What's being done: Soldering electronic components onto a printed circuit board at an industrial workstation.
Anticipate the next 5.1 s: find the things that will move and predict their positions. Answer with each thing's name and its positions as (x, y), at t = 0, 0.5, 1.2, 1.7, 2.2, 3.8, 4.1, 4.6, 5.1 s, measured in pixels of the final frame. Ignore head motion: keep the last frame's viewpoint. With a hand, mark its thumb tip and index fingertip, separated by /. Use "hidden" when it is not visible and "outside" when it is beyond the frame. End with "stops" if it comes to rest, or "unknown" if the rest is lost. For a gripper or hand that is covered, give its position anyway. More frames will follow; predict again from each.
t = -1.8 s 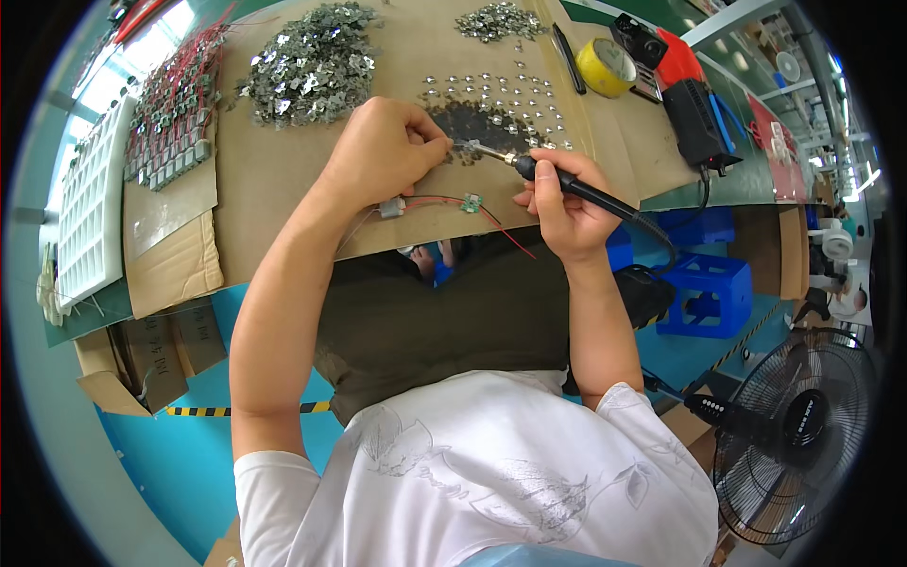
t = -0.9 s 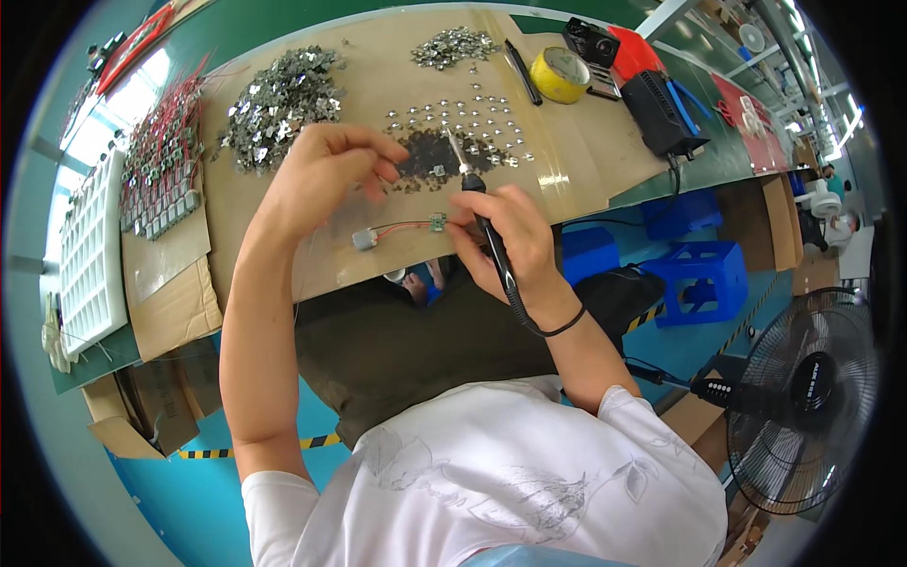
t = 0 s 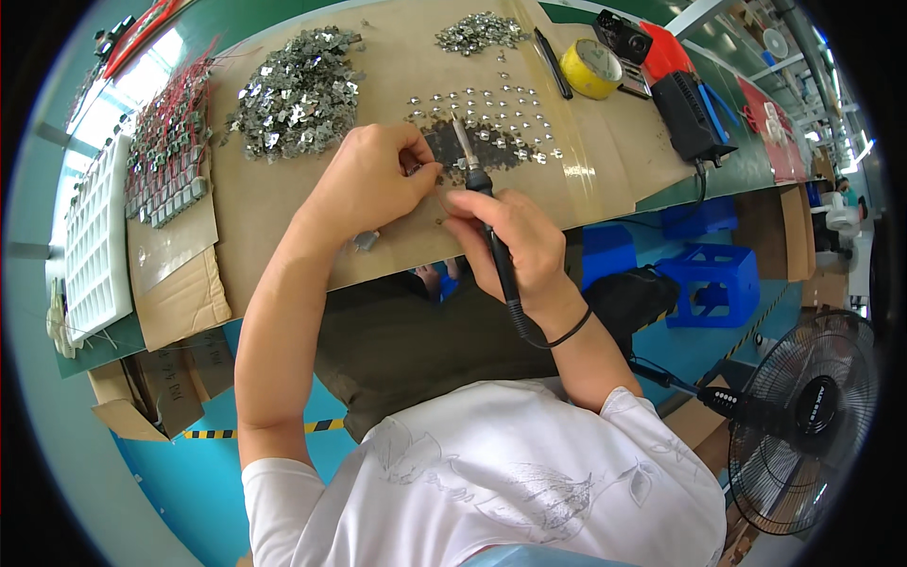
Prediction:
black soldering iron: (489, 224) (555, 200) (549, 199) (550, 198) (550, 197) (510, 156) stops
small motor wired to green circuit board: (368, 238) (417, 172) (421, 170) (423, 170) (423, 170) hidden (425, 168) (424, 168) (406, 160)
right hand: (465, 215)/(463, 195) (527, 190)/(527, 176) (524, 186)/(525, 178) (525, 185)/(525, 177) (524, 183)/(524, 176) (495, 157)/(481, 134) (495, 158)/(480, 136) (497, 162)/(480, 135) (500, 163)/(480, 136)

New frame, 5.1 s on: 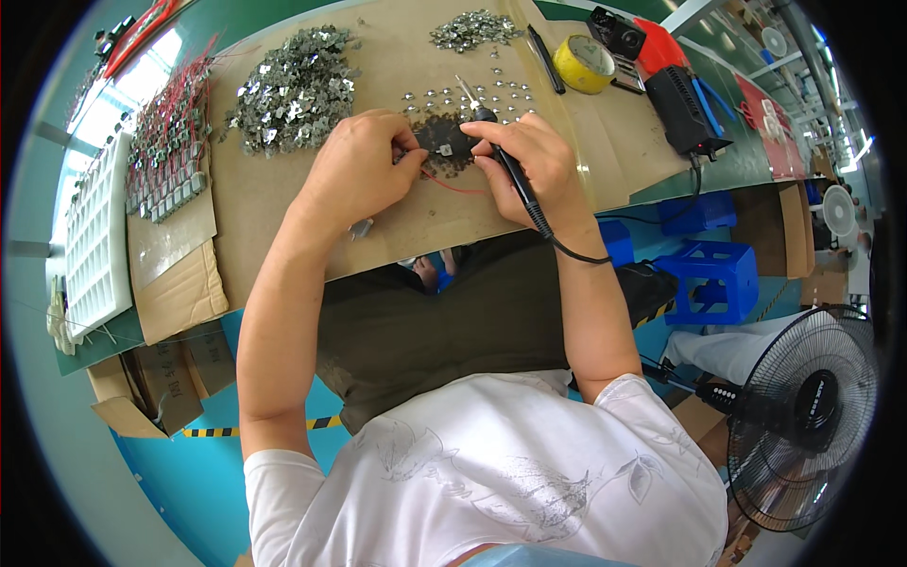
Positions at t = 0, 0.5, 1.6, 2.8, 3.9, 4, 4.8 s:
black soldering iron: (502, 152) (500, 156) (570, 199) stops
small motor wired to green circuit board: (401, 155) (383, 151) (372, 152) stops
left hand: (417, 154)/(403, 147) (384, 128)/(361, 112) (458, 176)/(450, 182) stops
right hand: (493, 156)/(473, 129) (491, 161)/(473, 133) (549, 180)/(543, 177) (543, 178)/(539, 178) (547, 176)/(542, 177) stops

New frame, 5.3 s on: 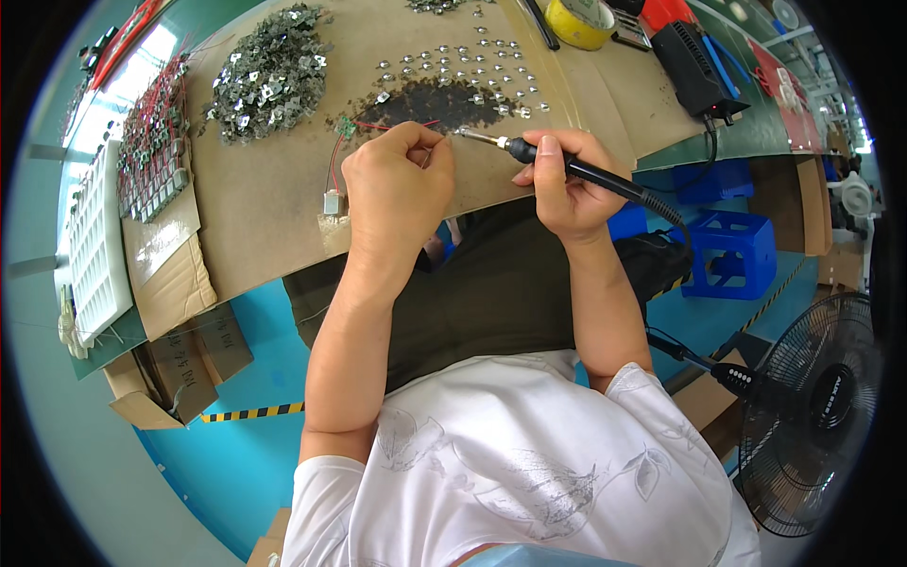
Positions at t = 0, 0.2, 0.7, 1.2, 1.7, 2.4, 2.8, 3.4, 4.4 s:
black soldering iron: (561, 162) (563, 163) (563, 162) (572, 157) (531, 127) (497, 124) (492, 125) (508, 124) (563, 160)
small motor wired to green circuit board: (346, 128) (346, 128) (346, 128) (402, 131) (344, 128) (350, 121) (351, 121) (350, 138) (357, 136)
left hand: (440, 147)/(438, 148) (439, 145)/(440, 146) (439, 144)/(439, 144) (412, 126)/(406, 115) (411, 126)/(405, 118) (416, 127)/(407, 112) (417, 126)/(409, 115) (428, 145)/(421, 134) (439, 141)/(431, 140)
right hand: (537, 139)/(534, 142) (537, 140)/(534, 143) (540, 139)/(535, 142) (555, 134)/(543, 131) (497, 118)/(493, 97) (472, 134)/(461, 98) (468, 130)/(456, 96) (481, 126)/(476, 90) (541, 142)/(531, 139)

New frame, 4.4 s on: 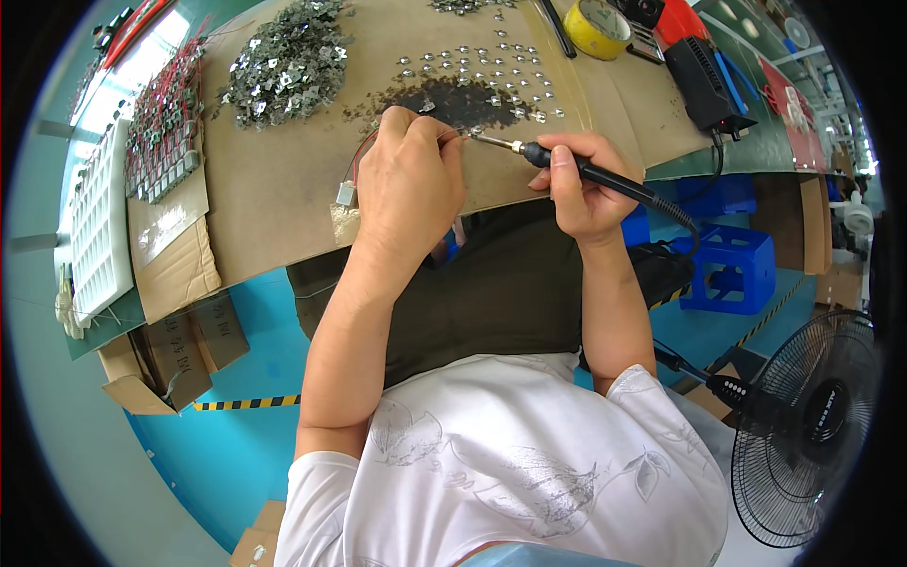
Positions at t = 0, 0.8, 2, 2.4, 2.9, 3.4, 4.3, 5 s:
black soldering iron: (575, 166) (579, 165) (612, 105) (623, 76) (462, 2) (361, 20) (392, 23) (585, 99)
small motor wired to green circuit board: (373, 129) (374, 130) (373, 130) (373, 128) (395, 127) (402, 124) (403, 126) (369, 140)
small metal contact plate: (427, 106) (429, 107) (424, 112) (428, 107) (440, 107) (446, 107) (447, 108) hidden
left hand: (454, 140)/(445, 138) (455, 140)/(446, 141) (452, 143)/(444, 146) (458, 139)/(448, 139) (463, 145)/(457, 147) (470, 146)/(461, 145) (472, 146)/(463, 145) (457, 142)/(434, 128)
right hand: (555, 146)/(545, 143) (556, 146)/(548, 143) (590, 92)/(590, 73) (603, 61)/(611, 35) outside (353, 34)/(327, 21) (381, 38)/(350, 22) (526, 86)/(547, 57)

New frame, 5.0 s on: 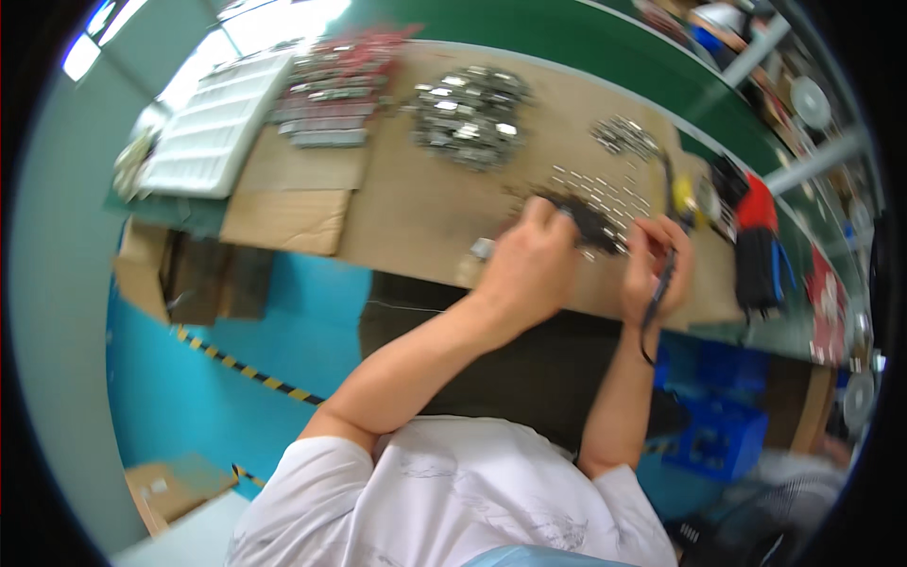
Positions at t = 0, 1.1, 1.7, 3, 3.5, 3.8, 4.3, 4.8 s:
black soldering iron: (670, 258) (639, 252) (619, 249) (618, 233) (608, 236) (614, 234) (615, 241) (608, 229)
small motor wired to green circuit board: (513, 217) (214, 83) hidden hidden hidden hidden hidden hidden
small motor wired to green circuit board: hidden hidden hidden (522, 247) (565, 267) stops
thin solder wire: (407, 306) hidden hidden hidden (477, 249) (509, 235) hidden hidden
left hand: (573, 252)/(563, 234) (217, 86)/(217, 99) (236, 45)/(240, 80) (431, 261)/(430, 242) (494, 269)/(482, 252) (499, 236)/(498, 250) (556, 213)/(548, 213) (549, 212)/(540, 211)
right hand: (634, 232)/(658, 216) (615, 237)/(623, 223) (599, 238)/(599, 227) (597, 236)/(604, 212) (588, 239)/(593, 213) (589, 240)/(594, 213) (589, 242)/(605, 223) (581, 238)/(605, 215)

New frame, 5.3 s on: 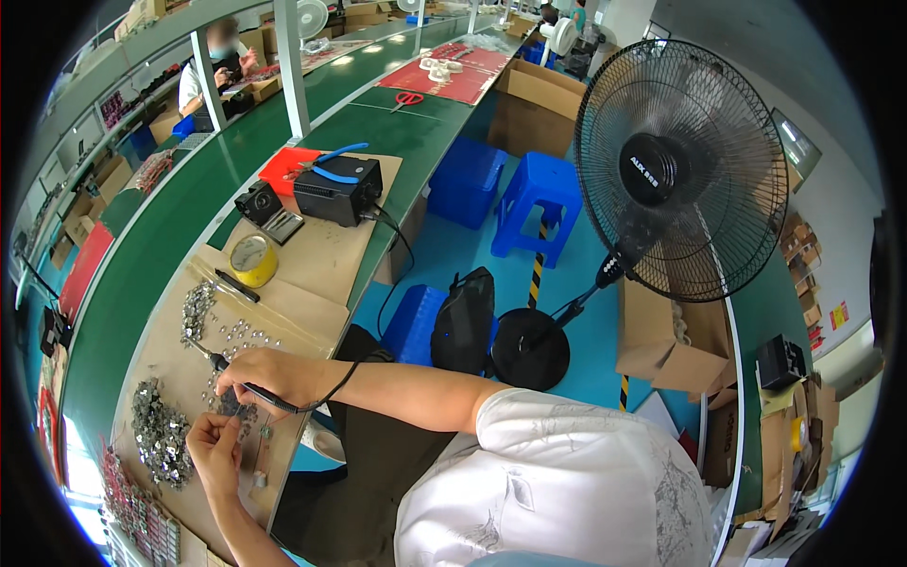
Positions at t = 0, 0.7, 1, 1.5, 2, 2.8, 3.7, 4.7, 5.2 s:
black soldering iron: (244, 381) (295, 346) (298, 359) (294, 363) (293, 365) (293, 365) (296, 351) (261, 407) (256, 401)
thin solder wire: hidden (233, 396) (247, 405) (251, 405) (252, 407) (253, 405) (253, 398) hidden hidden
left hand: (231, 417)/(228, 427) (232, 406)/(229, 410) (240, 413)/(237, 419) (244, 417)/(241, 419) (245, 417)/(243, 419) (246, 413)/(245, 418) (245, 407)/(242, 411) (261, 461)/(246, 446) (251, 455)/(240, 443)
right hand: (252, 403)/(227, 390) (280, 354)/(268, 347) (285, 363)/(277, 363) (281, 370)/(276, 369) (279, 371)/(276, 371) (280, 372)/(275, 371) (282, 362)/(274, 362) (266, 425)/(248, 414) (260, 420)/(244, 410)

